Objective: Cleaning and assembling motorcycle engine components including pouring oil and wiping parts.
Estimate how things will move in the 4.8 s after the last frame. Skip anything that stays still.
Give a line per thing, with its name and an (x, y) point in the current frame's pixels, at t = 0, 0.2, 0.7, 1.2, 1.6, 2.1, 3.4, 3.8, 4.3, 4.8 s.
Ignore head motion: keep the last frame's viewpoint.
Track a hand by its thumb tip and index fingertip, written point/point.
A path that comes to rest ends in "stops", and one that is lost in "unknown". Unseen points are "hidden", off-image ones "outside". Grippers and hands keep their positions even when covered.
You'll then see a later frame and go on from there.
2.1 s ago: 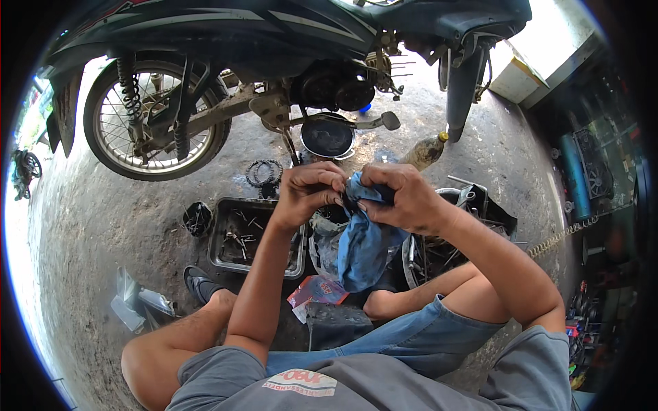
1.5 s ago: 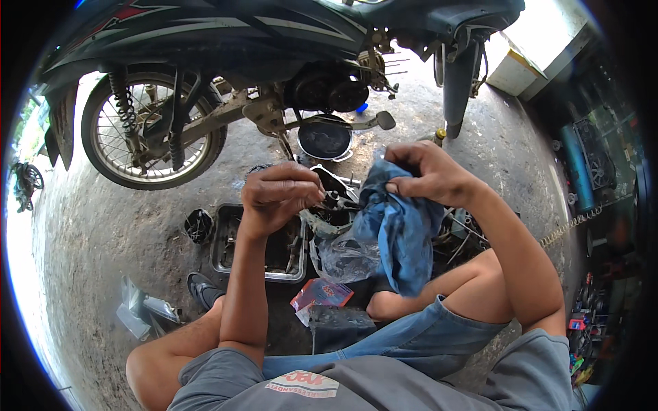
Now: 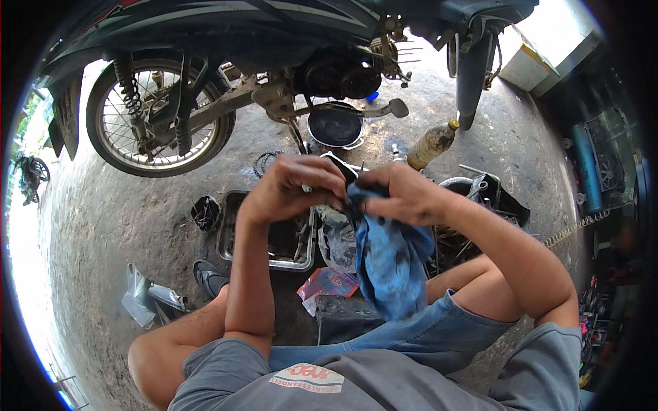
blue cleaning rag: (391, 252) (371, 190) (317, 132) (310, 123) (312, 126) (326, 136) (353, 97) (491, 152) (464, 262) (458, 268)
small dark engine part with thin rod: (347, 200) (276, 162) (244, 159) (257, 160) (260, 160) (264, 159) (274, 156) (296, 154) (284, 154) (268, 146)
left hand: (334, 203)/(343, 195) (274, 161)/(269, 152) (233, 162)/(232, 154) (250, 164)/(248, 156) (252, 165)/(251, 157) (257, 162)/(254, 156) (269, 162)/(265, 154) (286, 160)/(285, 153) (276, 160)/(275, 152) (260, 153)/(259, 144)
right hand: (368, 213)/(363, 196) (364, 132)/(360, 135) (326, 97)/(332, 89) (326, 88)/(328, 88) (330, 93)/(330, 90) (334, 101)/(333, 91) (363, 55)/(365, 47) (475, 117)/(473, 103) (465, 239)/(470, 232) (389, 267)/(368, 255)

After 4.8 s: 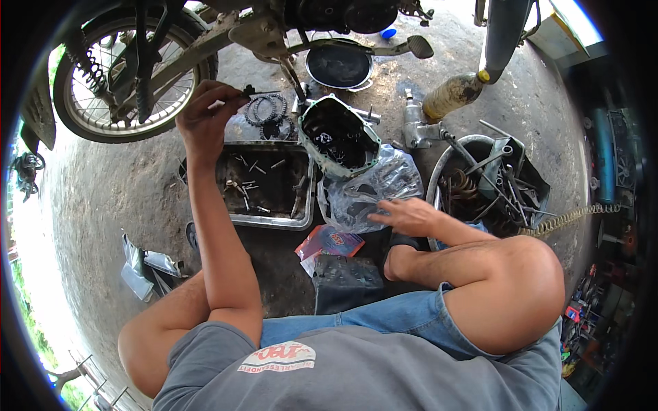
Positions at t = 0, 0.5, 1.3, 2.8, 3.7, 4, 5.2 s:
small dark engine part with thin rod: (250, 92) (260, 95) (268, 96) (230, 130) (227, 196) (225, 204) (274, 215)
engine cover with green gasket: (338, 136) (338, 136) (338, 136) (338, 136) (338, 136) (336, 135) (317, 122)
left hand: (241, 101)/(238, 91) (250, 104)/(248, 96) (260, 104)/(258, 99) (227, 134)/(229, 127) (217, 204)/(221, 198) (219, 210)/(223, 205) (259, 234)/(261, 233)
right hand: (396, 229)/(374, 215) (377, 216)/(369, 211) (516, 194)/(510, 192) (459, 159)/(456, 148) (364, 143)/(371, 137) (364, 137)/(373, 133) (350, 116)/(360, 115)

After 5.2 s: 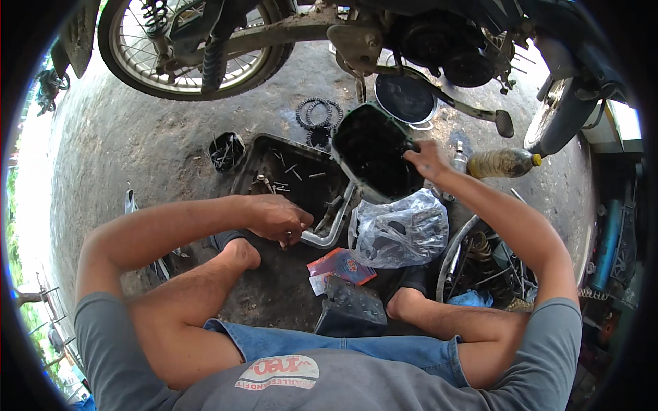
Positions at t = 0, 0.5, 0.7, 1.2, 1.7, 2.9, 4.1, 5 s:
small dark engine part with thin rod: (306, 230) (297, 236) (291, 237) (290, 235) (295, 229) (334, 201) (330, 186) (333, 208)
left hand: (285, 245)/(288, 244) (277, 248)/(280, 248) (276, 247)/(279, 247) (274, 246)/(279, 246) (279, 232)/(290, 232) (310, 201)/(326, 199) (304, 192)/(317, 188) (305, 216)/(316, 219)
right hand: (406, 154)/(413, 155) (394, 138)/(399, 133) (394, 140)/(399, 134) (402, 136)/(414, 132) (529, 242)/(534, 238) (465, 296)/(483, 287) (452, 176)/(454, 177) (471, 192)/(472, 176)

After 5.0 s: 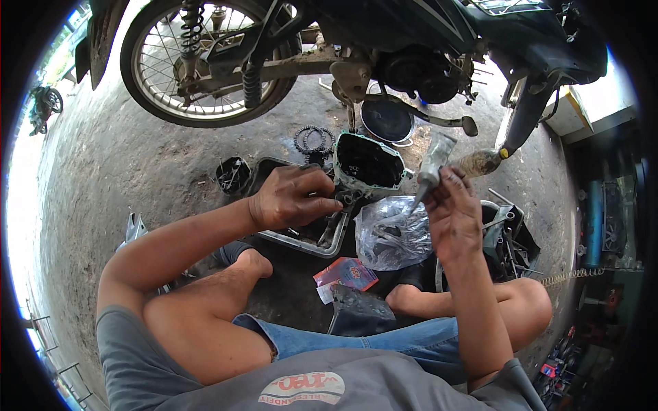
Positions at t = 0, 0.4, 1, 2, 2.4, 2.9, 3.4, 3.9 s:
small dark engine part with thin rod: (347, 199) (344, 208) (353, 208) (357, 211) stops
grey sealant tube with nozzle: (433, 164) (422, 172) stops
left hand: (324, 210)/(336, 207) (319, 219)/(334, 215) (331, 222)/(349, 215) (330, 227)/(352, 221) (338, 224)/(353, 217) (339, 223)/(355, 219) stops
right hand: (449, 171)/(448, 163) (419, 185)/(424, 167) (416, 185)/(421, 170) (419, 185)/(426, 169) (420, 187)/(430, 167) (409, 193)/(423, 168) (408, 191)/(419, 172) (411, 188)/(422, 171)

